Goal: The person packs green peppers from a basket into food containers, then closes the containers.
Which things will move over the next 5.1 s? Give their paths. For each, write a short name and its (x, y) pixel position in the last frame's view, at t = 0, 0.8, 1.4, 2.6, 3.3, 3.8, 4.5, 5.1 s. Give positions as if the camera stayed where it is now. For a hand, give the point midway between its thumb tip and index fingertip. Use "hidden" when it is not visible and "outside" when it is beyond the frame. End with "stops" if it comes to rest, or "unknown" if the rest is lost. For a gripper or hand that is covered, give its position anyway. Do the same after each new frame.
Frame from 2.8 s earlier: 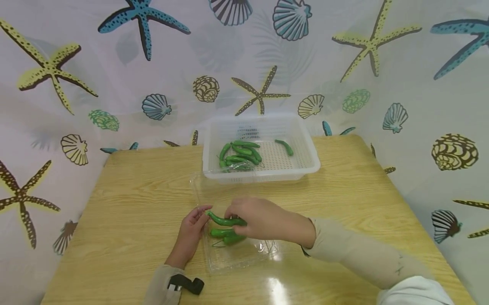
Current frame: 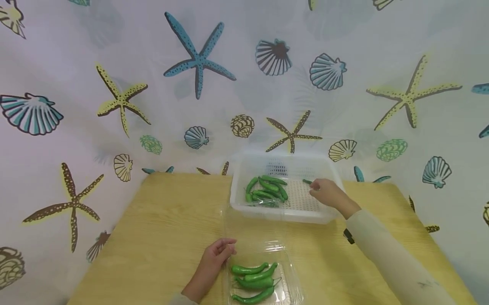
slim dark green pepper: (308, 182) (308, 182) (304, 186) (300, 183) (291, 208) (279, 234) (265, 258) (256, 266)
right hand: (308, 189) (307, 186) (306, 194) (302, 185) (294, 208) (282, 233) (269, 254) (262, 260)

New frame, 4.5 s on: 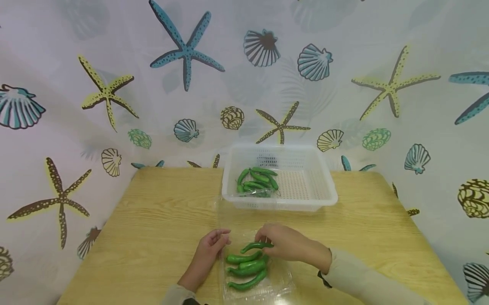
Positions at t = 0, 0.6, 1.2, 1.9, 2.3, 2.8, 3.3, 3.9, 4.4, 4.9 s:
slim dark green pepper: (257, 246) (248, 255) (248, 260) (251, 257) stops
right hand: (261, 242) (254, 248) (254, 253) (255, 238) (262, 209) (273, 178) (270, 179) (266, 183) stops

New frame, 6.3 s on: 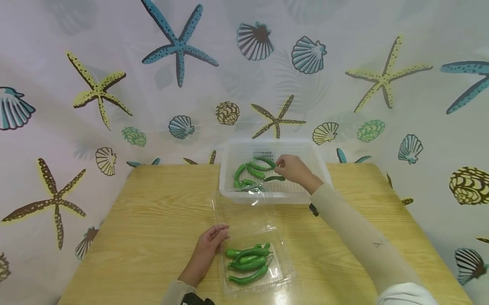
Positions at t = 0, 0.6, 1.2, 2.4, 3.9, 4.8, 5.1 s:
arched green pepper: (267, 161) (269, 148) (257, 158) (243, 229) (244, 248) (248, 250) (248, 250)
right hand: (276, 166) (278, 156) (268, 168) (256, 230) (258, 246) (258, 208) (262, 180)

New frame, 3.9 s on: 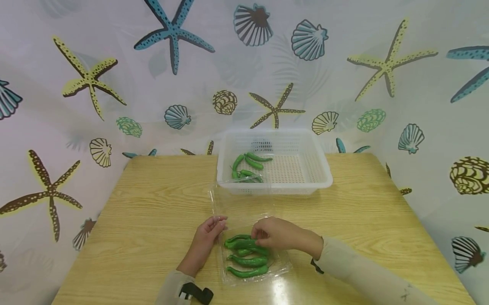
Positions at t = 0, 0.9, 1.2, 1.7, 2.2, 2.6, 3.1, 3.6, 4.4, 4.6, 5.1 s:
right hand: (256, 237) (256, 200) (260, 172) (260, 159) (257, 167) (252, 173) (252, 176) (253, 178) (256, 179) stops

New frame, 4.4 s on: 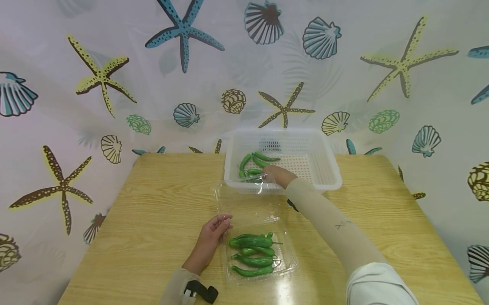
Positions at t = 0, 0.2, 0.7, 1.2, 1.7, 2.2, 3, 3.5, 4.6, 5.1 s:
pair of plump green peppers: (255, 174) (255, 174) (254, 175) (256, 173) (255, 169) (261, 163) (271, 153) (273, 152) (259, 202) (254, 234)
right hand: (264, 178) (263, 178) (265, 179) (264, 179) (261, 177) (268, 169) (280, 160) (282, 160) (273, 205) (270, 228)

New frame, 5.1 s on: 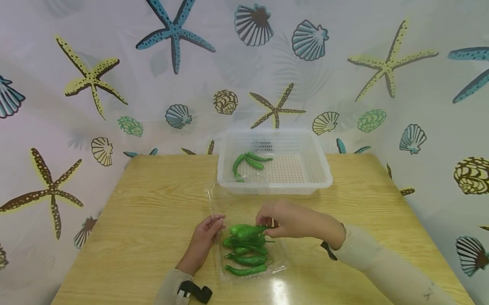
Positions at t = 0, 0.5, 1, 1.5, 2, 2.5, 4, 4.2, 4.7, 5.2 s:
pair of plump green peppers: (247, 232) (247, 244) (245, 253) (245, 255) (246, 258) stops
right hand: (262, 226) (263, 240) (260, 249) (259, 253) (261, 243) (263, 212) (260, 168) (257, 169) (253, 176) (247, 176)

